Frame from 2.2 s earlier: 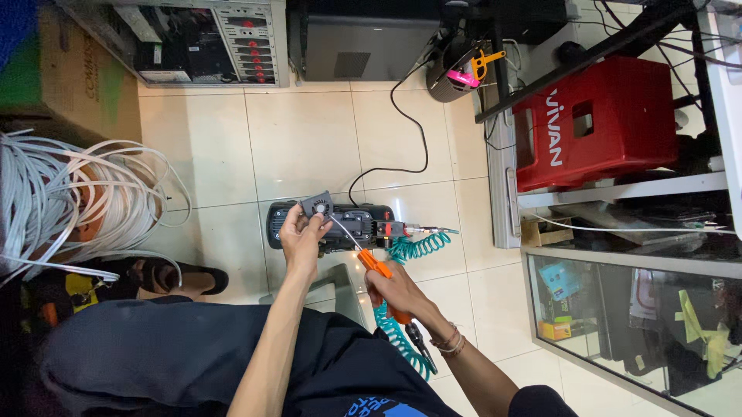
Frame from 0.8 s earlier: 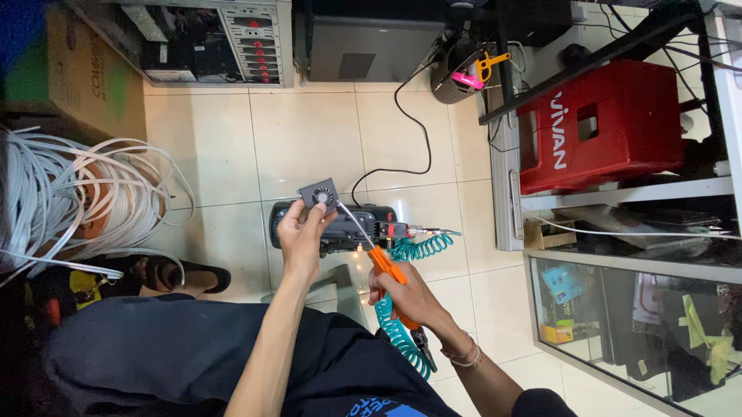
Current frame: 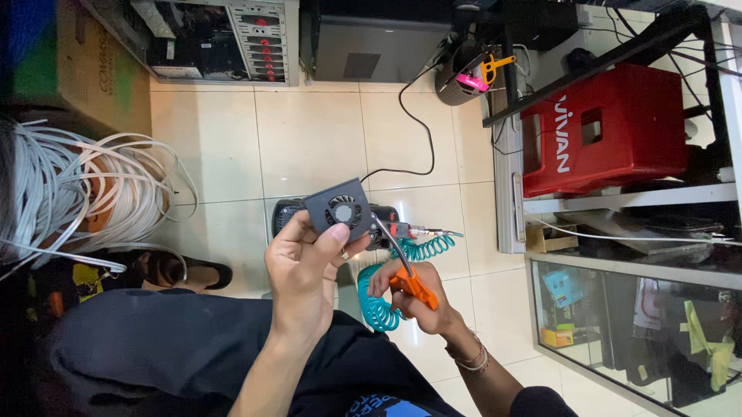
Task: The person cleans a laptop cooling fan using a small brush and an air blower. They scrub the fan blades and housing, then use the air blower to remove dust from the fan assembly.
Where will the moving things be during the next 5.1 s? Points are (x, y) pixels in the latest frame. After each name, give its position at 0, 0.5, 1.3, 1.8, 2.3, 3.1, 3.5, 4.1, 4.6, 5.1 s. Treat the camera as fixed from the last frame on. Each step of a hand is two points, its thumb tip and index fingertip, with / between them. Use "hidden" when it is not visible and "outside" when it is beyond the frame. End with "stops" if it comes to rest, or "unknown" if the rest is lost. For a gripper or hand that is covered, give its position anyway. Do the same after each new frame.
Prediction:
small laptop cooling fan: (340, 211) (317, 208) (261, 150) (263, 157) (264, 160) (263, 163) stops
orange air blow gun: (412, 285) (422, 294) (379, 281) (370, 270) (371, 271) (368, 275) stops
left hand: (344, 229)/(339, 212) (328, 229)/(314, 212) (270, 167)/(260, 153) (278, 169)/(265, 162) (278, 172)/(267, 163) stops
right hand: (391, 302)/(379, 293) (403, 304)/(392, 306) (339, 276)/(353, 284) (330, 262)/(334, 264) (331, 264)/(337, 263) (322, 267)/(325, 268) (328, 269)/(332, 270) (327, 267)/(329, 269) (334, 267)/(336, 270) (328, 268)/(329, 272)

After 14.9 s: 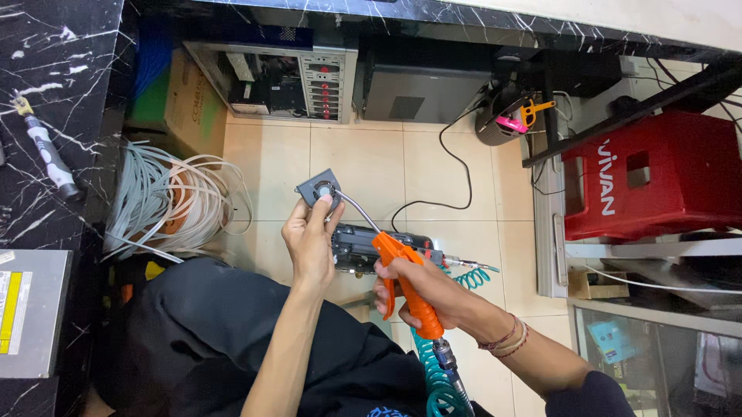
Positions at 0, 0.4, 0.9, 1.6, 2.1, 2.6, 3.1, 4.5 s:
small laptop cooling fan: (319, 189) (320, 189) (322, 192) (331, 195) (348, 211) (359, 233) (365, 239) (362, 195)
orange air blow gun: (405, 278) (406, 280) (407, 278) (405, 237) (405, 233) (399, 239) (389, 238) (394, 265)
left hand: (330, 198)/(329, 192) (330, 200)/(328, 191) (333, 201)/(330, 192) (340, 204)/(334, 194) (358, 218)/(349, 209) (367, 240)/(358, 231) (371, 246)/(364, 237) (361, 211)/(335, 165)
right hand: (372, 271)/(370, 270) (374, 273)/(373, 270) (375, 272)/(374, 269) (390, 235)/(391, 225) (391, 225)/(393, 219) (394, 232)/(394, 227) (383, 238)/(392, 234) (387, 209)/(392, 175)

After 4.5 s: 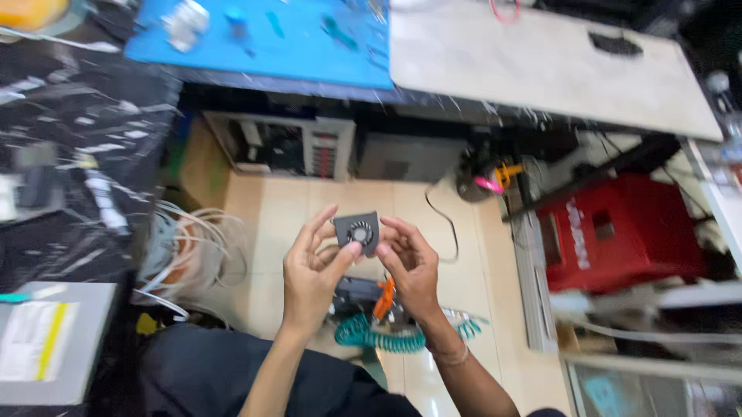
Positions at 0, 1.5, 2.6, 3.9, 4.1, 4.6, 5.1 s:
small laptop cooling fan: (357, 233) outside outside outside outside outside outside
left hand: (357, 246)/(335, 206) outside outside outside outside outside outside
right hand: (379, 246)/(384, 216) outside outside outside outside outside outside

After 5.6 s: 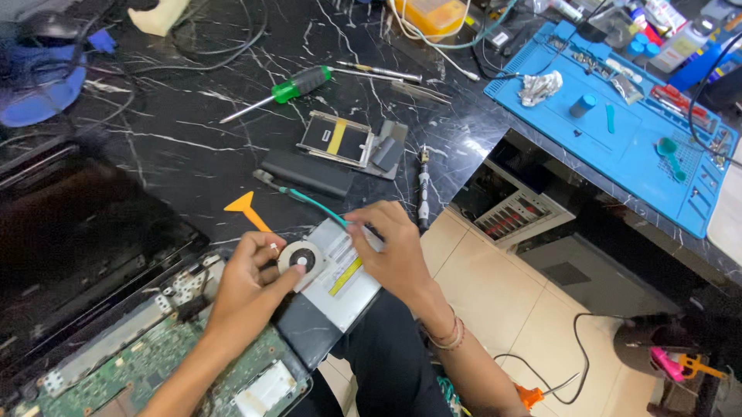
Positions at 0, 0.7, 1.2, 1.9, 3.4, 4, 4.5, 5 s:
small laptop cooling fan: (301, 262) (297, 252) (252, 323) (249, 337) (328, 280) stops
teal-handled toothbrush: (311, 202) (351, 219) (333, 321) (335, 332) (393, 289) (387, 284) (378, 283) (376, 282)
left hand: (301, 267)/(283, 252) (305, 273)/(289, 243) (257, 338)/(247, 283) (244, 347)/(239, 300) (328, 312)/(331, 286) stops
right hand: (351, 225)/(346, 217) (374, 248)/(376, 246) (339, 357)/(342, 348) (344, 375)/(350, 382) (404, 312)/(399, 318) (403, 307)/(411, 319) (396, 305)/(406, 320) (392, 302)/(395, 308)

